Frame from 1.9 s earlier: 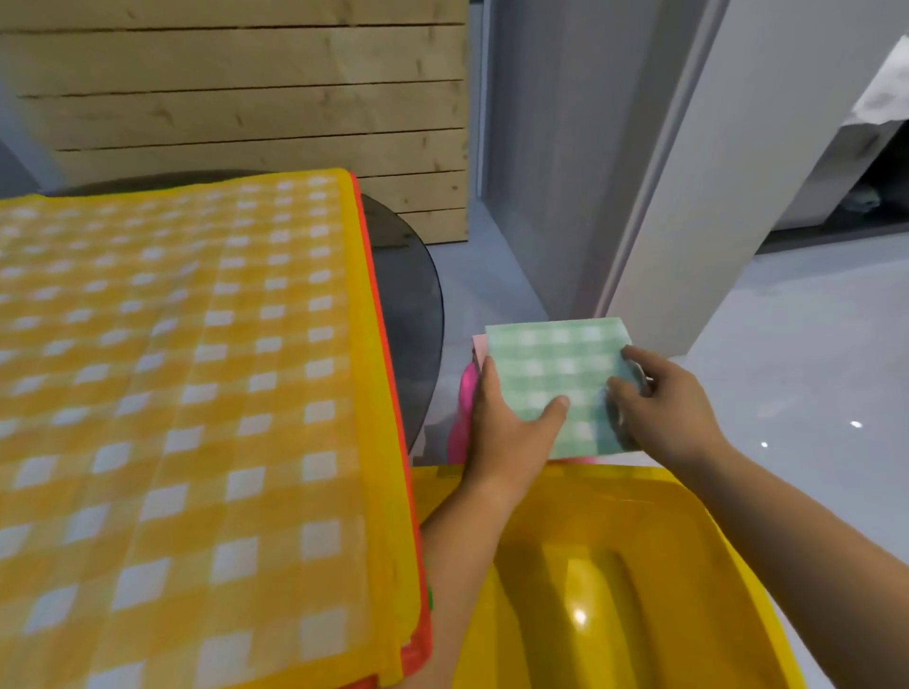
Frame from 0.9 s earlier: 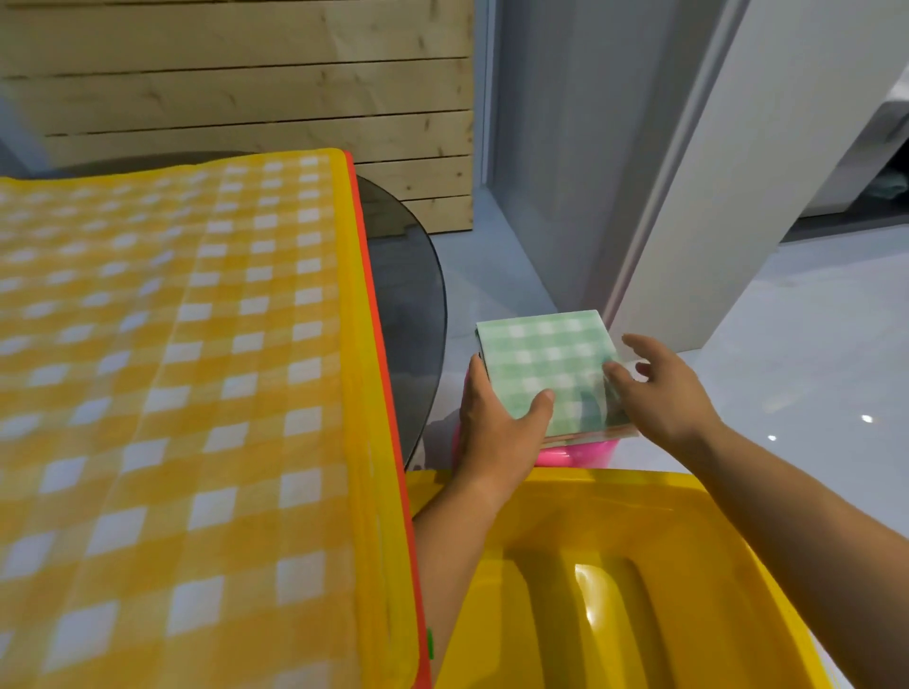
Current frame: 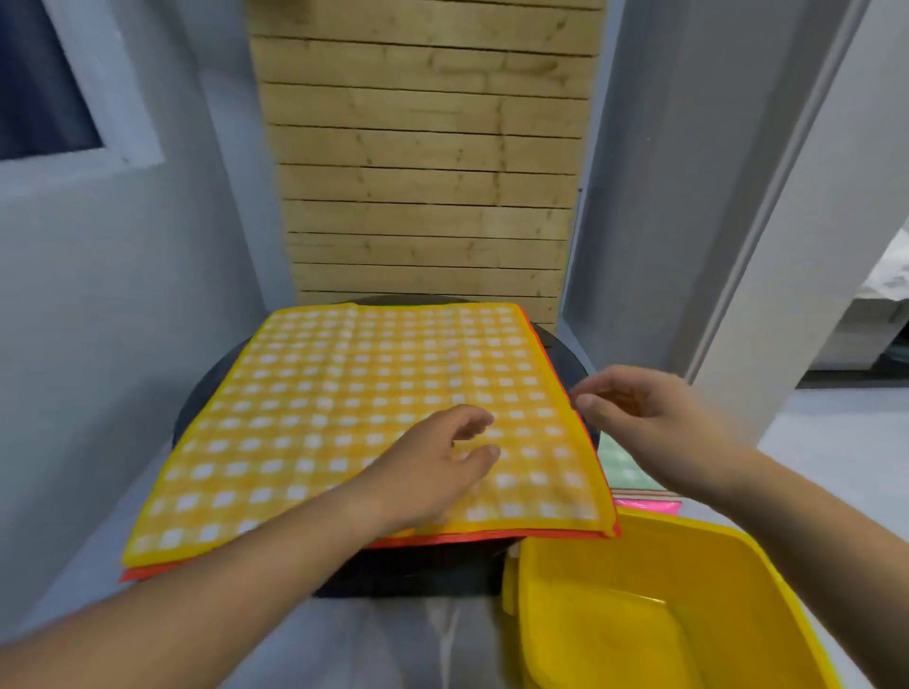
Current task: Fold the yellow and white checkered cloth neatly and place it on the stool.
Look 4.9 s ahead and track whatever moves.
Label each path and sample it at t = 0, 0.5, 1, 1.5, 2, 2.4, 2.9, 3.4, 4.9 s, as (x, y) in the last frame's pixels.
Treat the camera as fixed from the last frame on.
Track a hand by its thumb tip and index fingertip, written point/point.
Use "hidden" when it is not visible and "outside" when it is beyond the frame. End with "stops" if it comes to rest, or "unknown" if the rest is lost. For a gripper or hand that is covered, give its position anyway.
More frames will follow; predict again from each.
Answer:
orange-yellow and white checkered cloth: (386, 398) (386, 398) (405, 402) (404, 394) (414, 388) (421, 388) (419, 397) (416, 385) (416, 389)
left hand: (499, 445)/(498, 415) (339, 548)/(352, 475) (335, 537)/(348, 472) (328, 484)/(326, 444) (330, 319)/(319, 330) (360, 335)/(344, 349) (365, 346)/(348, 353) (366, 373)/(359, 370) (348, 418)/(349, 420)
right hand: (575, 394)/(565, 398) (384, 551)/(387, 502) (382, 527)/(385, 519) (381, 471)/(385, 478) (419, 331)/(432, 340) (445, 332)/(447, 343) (445, 342)/(458, 351) (419, 392)/(427, 390) (457, 415)/(447, 423)

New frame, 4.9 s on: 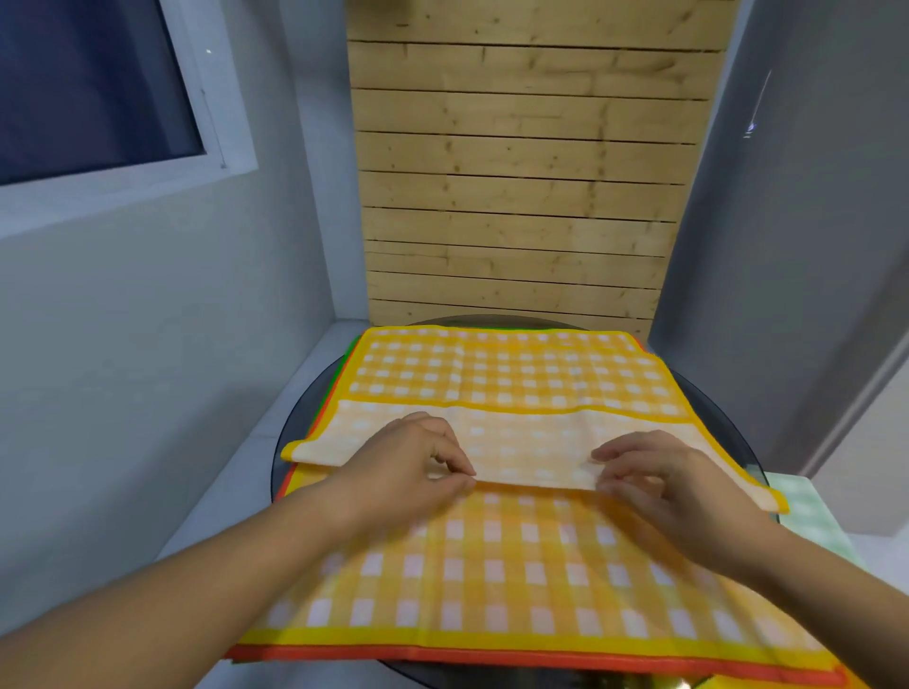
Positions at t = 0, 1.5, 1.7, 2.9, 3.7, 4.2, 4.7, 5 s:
orange-yellow and white checkered cloth: (511, 423) (528, 464) (550, 461) (548, 508) (533, 513) stops
left hand: (474, 476)/(474, 478) (501, 470)/(499, 423) (512, 445)/(506, 386) (530, 576)/(536, 507) (527, 483)/(501, 430) (495, 471)/(485, 424) (525, 493)/(513, 437) (510, 461)/(510, 427)
right hand: (608, 486)/(599, 497) (557, 329)/(564, 338) (585, 349)/(592, 358) (593, 548)/(584, 546) (552, 480)/(551, 433) (550, 481)/(548, 435) (652, 465)/(671, 470) (639, 465)/(650, 434)

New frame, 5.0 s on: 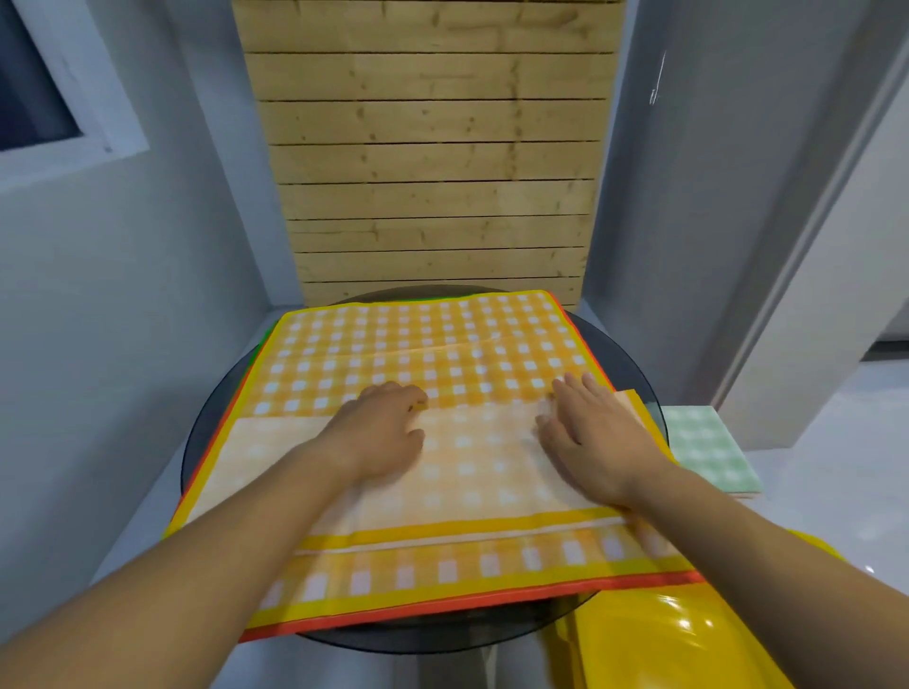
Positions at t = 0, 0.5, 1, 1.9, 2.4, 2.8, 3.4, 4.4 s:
orange-yellow and white checkered cloth: (447, 469) (424, 447) (438, 447) (433, 459) (435, 458) (432, 460) (429, 402) (441, 423)
left hand: (425, 426)/(427, 394) (414, 388)/(398, 393) (401, 458)/(392, 398) (456, 667)/(469, 544) (454, 664)/(466, 546) (458, 674)/(464, 536) (392, 455)/(404, 429) (437, 486)/(406, 435)
right hand: (542, 413)/(556, 383) (500, 431)/(495, 399) (485, 492)/(479, 470) (489, 677)/(494, 637) (485, 667)/(494, 632) (485, 635)/(490, 620) (466, 360)/(461, 364) (506, 471)/(499, 449)

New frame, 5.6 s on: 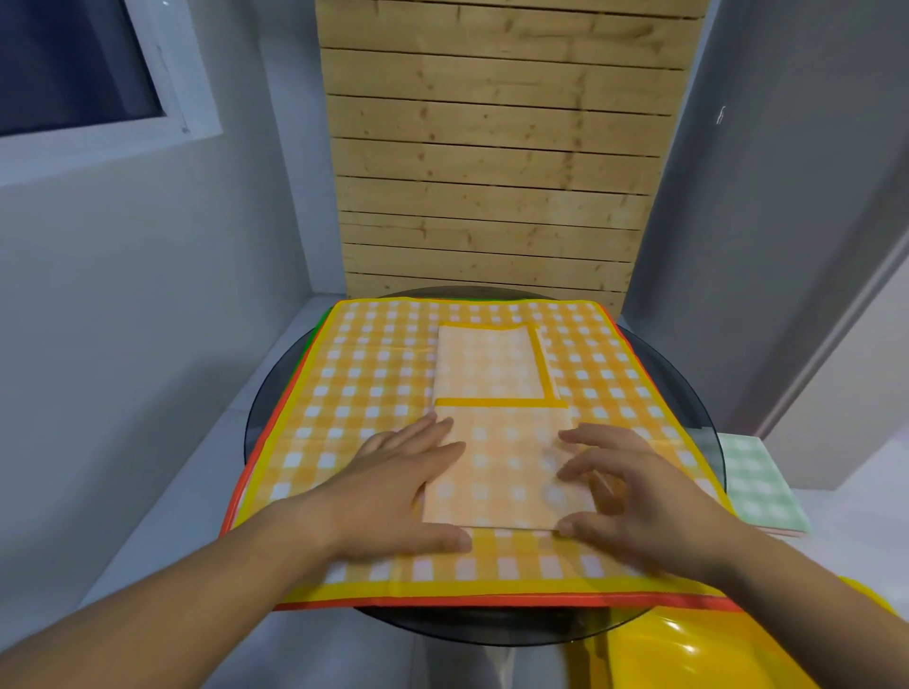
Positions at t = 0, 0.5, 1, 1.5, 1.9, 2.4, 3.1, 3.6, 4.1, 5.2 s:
orange-yellow and white checkered cloth: (497, 426) (495, 425) (486, 402) (507, 404) (496, 395) (499, 409) (500, 416) (501, 417) (505, 413) (754, 431)
left hand: (472, 536)/(468, 433) (475, 541)/(469, 438) (469, 532)/(461, 399) (452, 407)/(461, 412) (441, 404)/(439, 409) (485, 424)/(439, 395) (481, 444)/(449, 404) (464, 448)/(446, 394) (461, 411)/(439, 393) (736, 471)/(668, 390)
right hand: (554, 529)/(551, 480) (549, 522)/(544, 502) (579, 431)/(555, 429) (559, 350)/(565, 333) (559, 427)/(568, 375) (544, 423)/(548, 412) (536, 449)/(548, 428) (567, 448)/(547, 422) (559, 404)/(579, 397) (819, 443)/(831, 398)

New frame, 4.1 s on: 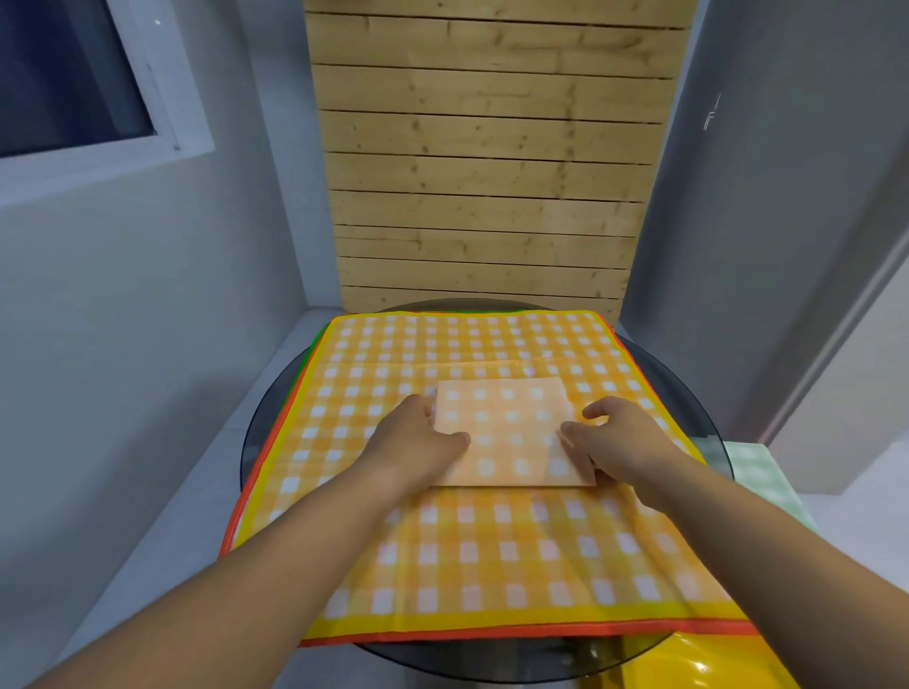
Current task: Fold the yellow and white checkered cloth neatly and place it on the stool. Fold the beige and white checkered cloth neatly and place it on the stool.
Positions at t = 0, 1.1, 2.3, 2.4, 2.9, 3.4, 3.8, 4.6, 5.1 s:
orange-yellow and white checkered cloth: (508, 430) (773, 447) (753, 473) (749, 475) (761, 482) (764, 474) stops
beige-yellow and white checkered cloth: (483, 504) (483, 504) (483, 504) (483, 504) (483, 504) (483, 504) (483, 504) (483, 443) (483, 447)
left hand: (463, 430)/(440, 412) (749, 488)/(675, 404) (756, 490)/(704, 455) (745, 496)/(698, 464) (766, 497)/(709, 457) outside/(861, 455) (603, 504)/(587, 467) (475, 635)/(472, 549) (464, 617)/(463, 552)
right hand: (563, 420)/(583, 412) (833, 457)/(841, 409) (791, 473)/(791, 463) (787, 477)/(787, 467) (804, 489)/(816, 477) outside (708, 478)/(689, 466) (524, 631)/(511, 584) (524, 601)/(516, 596)

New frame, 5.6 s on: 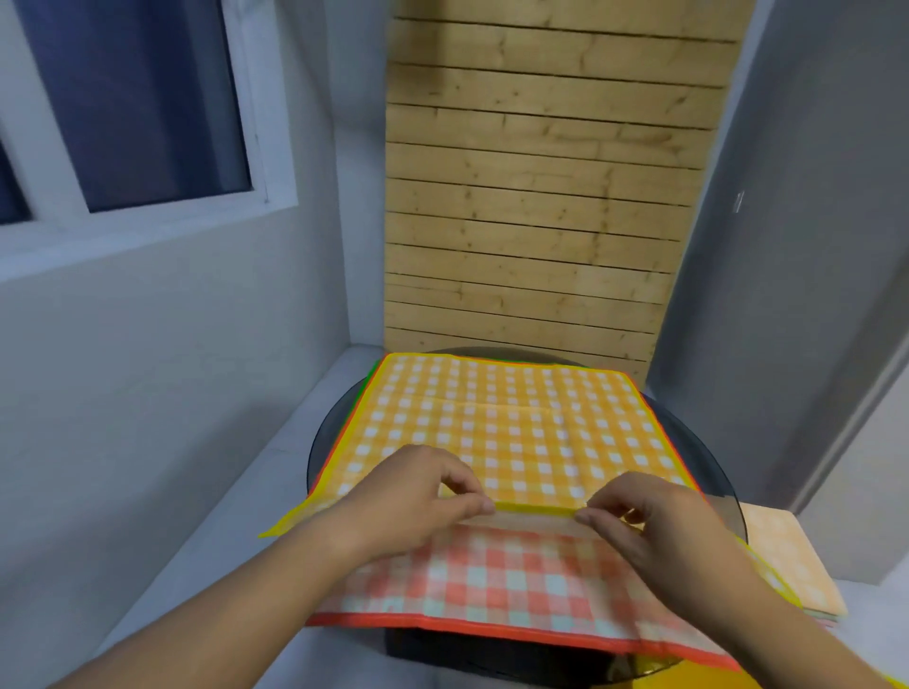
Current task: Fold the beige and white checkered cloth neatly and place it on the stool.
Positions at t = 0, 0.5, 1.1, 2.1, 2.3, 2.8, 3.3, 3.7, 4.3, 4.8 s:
beige-yellow and white checkered cloth: (511, 440) (519, 440) (511, 453) (514, 442) (517, 439) (511, 432) (516, 429) (504, 429) (497, 442) (486, 448)
left hand: (491, 501)/(487, 511) (478, 382)/(461, 392) (473, 391)/(464, 402) (483, 405)/(473, 397) (483, 408)/(474, 391) (440, 454)/(438, 425) (440, 435)/(455, 404) (480, 447)/(473, 419) (500, 427)/(482, 418) (501, 421)/(484, 398)
right hand: (575, 516)/(591, 527) (580, 386)/(581, 398) (554, 403)/(564, 417) (505, 461)/(515, 430) (504, 467)/(518, 430) (502, 469)/(516, 434) (501, 467)/(515, 433) (549, 451)/(549, 443) (582, 383)/(580, 390) (556, 365)/(561, 364)

